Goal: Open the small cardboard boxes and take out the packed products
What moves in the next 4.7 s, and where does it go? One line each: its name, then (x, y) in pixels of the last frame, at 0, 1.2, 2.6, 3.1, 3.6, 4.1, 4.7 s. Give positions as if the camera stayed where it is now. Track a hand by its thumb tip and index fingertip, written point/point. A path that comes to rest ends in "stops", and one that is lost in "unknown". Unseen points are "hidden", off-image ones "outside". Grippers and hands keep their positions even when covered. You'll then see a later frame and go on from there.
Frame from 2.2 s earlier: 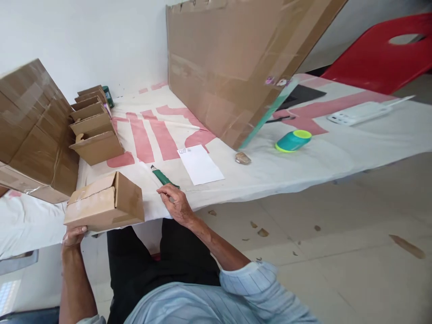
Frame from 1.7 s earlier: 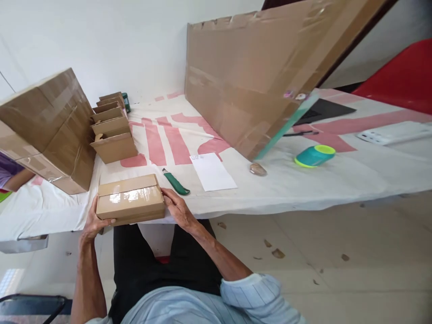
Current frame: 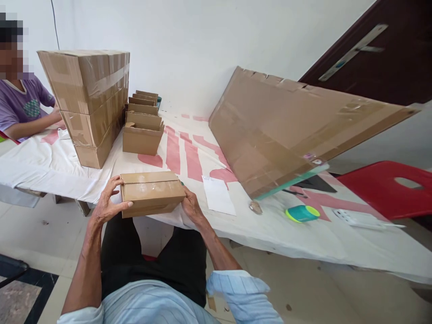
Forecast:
green utility knife: hidden (166, 177) (172, 176) (205, 163) (200, 196) stops
left hand: (132, 203)/(126, 183) (132, 198)/(126, 183) (137, 199)/(132, 181) (137, 199)/(133, 175) (139, 199)/(130, 166) (132, 191)/(131, 165) (141, 204)/(131, 165)
right hand: (178, 192)/(171, 189) (170, 178)/(169, 180) (173, 176)/(179, 177) (207, 168)/(201, 168) (192, 182)/(185, 178) (172, 190)/(170, 187) (169, 204)/(162, 198)

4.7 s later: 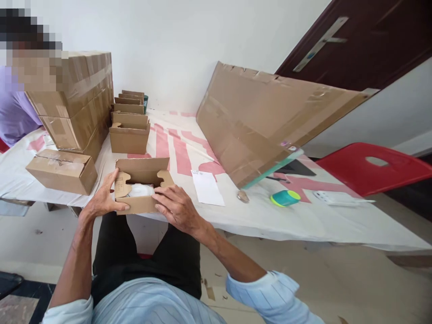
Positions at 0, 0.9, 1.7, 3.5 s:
small taped cardboard box: (142, 187) (146, 187) (139, 188) (130, 152)
pink packet and white bottle bundle: (141, 191) (141, 191) (137, 190) (170, 152)
left hand: (129, 206)/(119, 168) (131, 190)/(122, 167) (107, 183)/(108, 170) (119, 177)/(103, 159)
right hand: (157, 203)/(150, 198) (163, 186)/(166, 188) (152, 197)/(150, 191) (186, 154)/(185, 145)

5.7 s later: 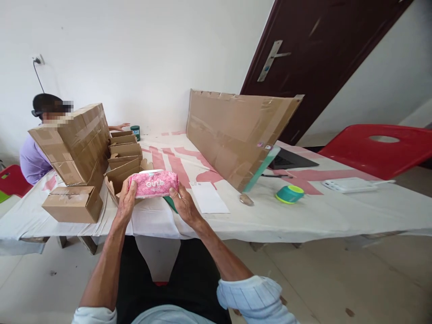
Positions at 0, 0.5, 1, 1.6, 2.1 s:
small taped cardboard box: (123, 178) (123, 178) (123, 178) (132, 183) (144, 203)
pink packet and white bottle bundle: (153, 184) (153, 182) (138, 168) (89, 160) (117, 166)
left hand: (133, 181)/(137, 175) (135, 179)/(140, 176) (126, 175)/(112, 153) (85, 169)/(67, 156) (114, 172)/(101, 161)
right hand: (169, 186)/(165, 177) (167, 184)/(162, 181) (166, 174)/(162, 156) (152, 180)/(146, 182) (167, 206)/(161, 209)

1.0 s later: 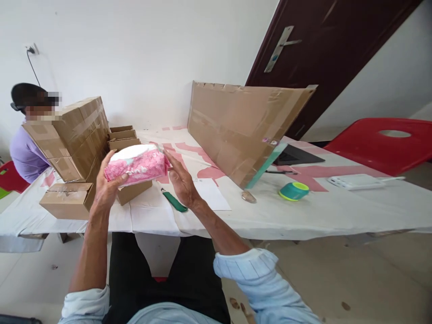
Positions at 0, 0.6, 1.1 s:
small taped cardboard box: (132, 188) (131, 180) (145, 202)
pink packet and white bottle bundle: (136, 165) (85, 156) (115, 162)
left hand: (123, 172)/(109, 149) (81, 166)/(61, 152) (112, 168)/(99, 157)
right hand: (165, 170)/(162, 151) (151, 177)/(146, 178) (167, 203)/(160, 206)

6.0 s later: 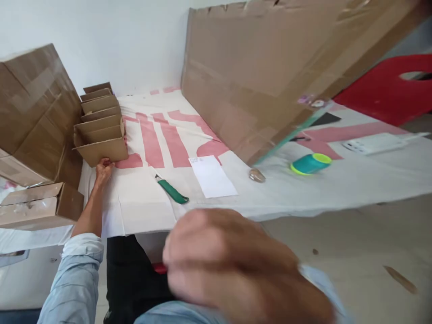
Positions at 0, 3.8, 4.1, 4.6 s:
small taped cardboard box: (101, 144) (99, 156) stops
small taped cardboard box: (39, 207) (39, 207) (41, 212) (57, 211)
green utility knife: (171, 190) (163, 199) stops
right hand: (176, 218)/(175, 206) (167, 203)/(166, 200) stops

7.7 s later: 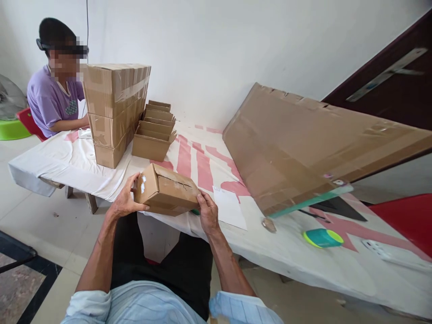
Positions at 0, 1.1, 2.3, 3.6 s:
small taped cardboard box: (167, 191) (173, 195) (159, 185) (150, 186)
small white label sticker: (143, 184) (161, 189) (262, 188) (233, 186)
left hand: (148, 207)/(141, 173) (162, 212)/(159, 175) (146, 195)/(138, 167) (139, 193)/(135, 165)
right hand: (198, 194)/(193, 190) (160, 176)/(159, 179) (260, 186)/(258, 190) (235, 185)/(235, 189)

